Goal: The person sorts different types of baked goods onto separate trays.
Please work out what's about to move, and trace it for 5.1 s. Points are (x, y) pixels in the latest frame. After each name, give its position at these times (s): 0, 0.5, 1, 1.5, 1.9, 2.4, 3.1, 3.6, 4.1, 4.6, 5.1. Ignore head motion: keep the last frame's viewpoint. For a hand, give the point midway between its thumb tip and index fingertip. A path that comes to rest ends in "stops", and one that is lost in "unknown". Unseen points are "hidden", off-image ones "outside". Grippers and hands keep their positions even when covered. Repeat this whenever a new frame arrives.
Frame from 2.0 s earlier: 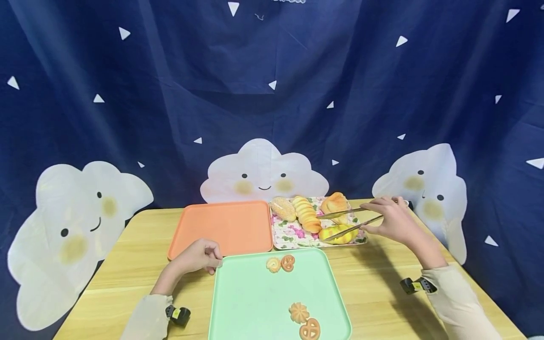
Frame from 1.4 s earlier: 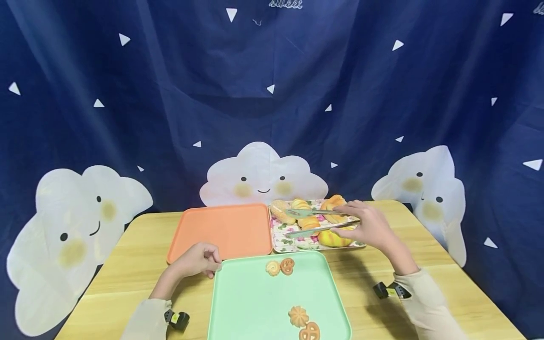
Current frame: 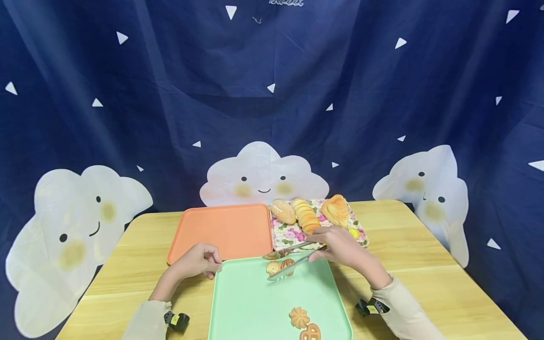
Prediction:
metal tongs: (298, 256) (296, 256) (295, 255) (292, 254) (291, 251) (291, 243) (285, 211) (280, 200) (278, 202) (277, 206) (276, 206)
round pale swirl cookie: (273, 268) (273, 268) (271, 266) (269, 266) (268, 263) (269, 256) (263, 214) (257, 202) (258, 204) hidden hidden
right hand: (305, 252) (304, 251) (303, 251) (300, 252) (301, 248) (303, 243) (299, 210) (288, 205) (284, 207) (284, 211) (282, 211)

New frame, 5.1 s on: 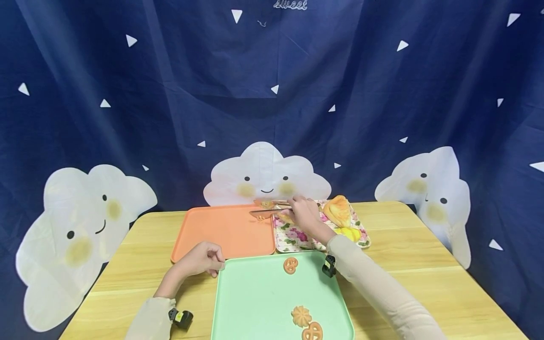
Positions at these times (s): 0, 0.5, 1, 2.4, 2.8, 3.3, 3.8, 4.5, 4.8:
metal tongs: (279, 206) (283, 207) (303, 217) (307, 252) (307, 251) (306, 251) (304, 245) (285, 219) (273, 205)
small brown pretzel cookie: (291, 265) (291, 265) (291, 265) (291, 265) (289, 263) (288, 263) (286, 255) (264, 225) (256, 209)
right hand: (285, 211) (291, 211) (313, 217) (318, 246) (319, 246) (317, 246) (316, 240) (296, 216) (284, 205)

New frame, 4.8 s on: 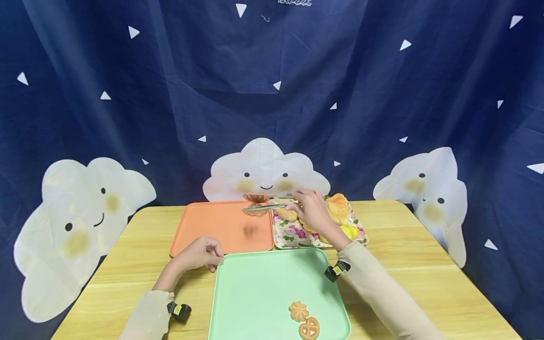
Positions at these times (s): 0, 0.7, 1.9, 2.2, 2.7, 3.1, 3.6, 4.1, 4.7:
metal tongs: (273, 202) (260, 200) (258, 206) (258, 205) (258, 205) (260, 207) (270, 219) (289, 239) (305, 261)
small brown pretzel cookie: (256, 205) (243, 204) (241, 211) stops
right hand: (284, 202) (268, 199) (265, 205) (266, 205) (266, 204) (269, 207) (278, 218) (300, 235) (317, 253)

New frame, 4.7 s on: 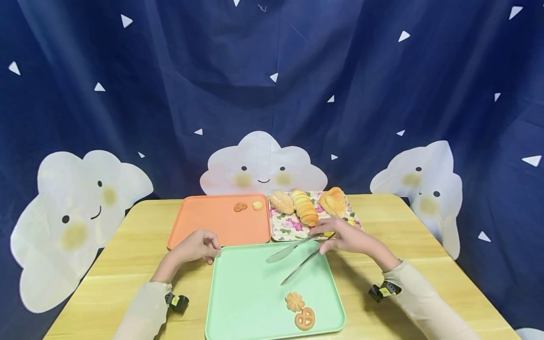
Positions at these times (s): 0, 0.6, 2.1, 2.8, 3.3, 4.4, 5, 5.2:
metal tongs: (301, 253) (307, 269) (299, 262) (294, 258) (297, 247) (268, 207) (254, 208) (253, 209)
flower-shaped cookie: (294, 302) (294, 302) (280, 285) (277, 280) (276, 265) (249, 210) (236, 215) (235, 218)
right hand: (313, 246) (318, 261) (308, 255) (308, 253) (310, 242) (280, 204) (263, 206) (262, 206)

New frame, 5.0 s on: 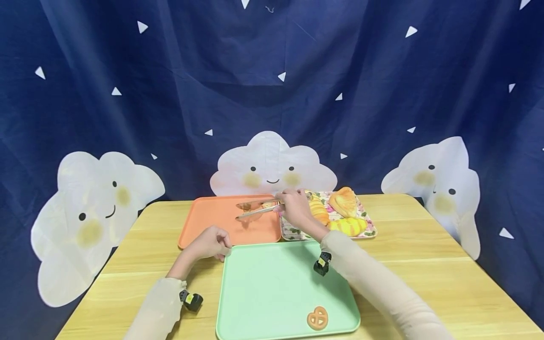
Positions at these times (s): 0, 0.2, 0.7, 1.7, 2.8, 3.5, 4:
metal tongs: (264, 207) (262, 208) (262, 210) (277, 210) (324, 273) (322, 277) (316, 276)
large pretzel cookie: (318, 318) (318, 318) (318, 318) (318, 318) (318, 318) (306, 308) (304, 307)
right hand: (272, 205) (272, 205) (270, 207) (290, 207) (338, 265) (333, 269) (328, 270)

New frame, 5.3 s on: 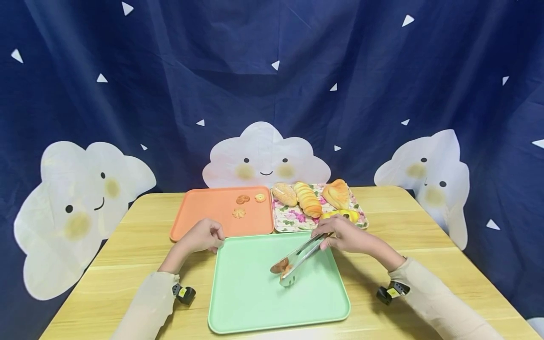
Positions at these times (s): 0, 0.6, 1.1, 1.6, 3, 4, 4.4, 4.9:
metal tongs: (303, 253) (299, 253) (303, 253) (302, 251) (299, 245) (292, 230) (287, 215) (280, 200)
large pretzel cookie: (286, 270) (284, 268) (286, 272) (285, 271) (284, 263) (276, 246) (270, 227) (263, 209)
right hand: (316, 247) (311, 247) (315, 245) (315, 244) (312, 238) (307, 223) (302, 207) (292, 193)

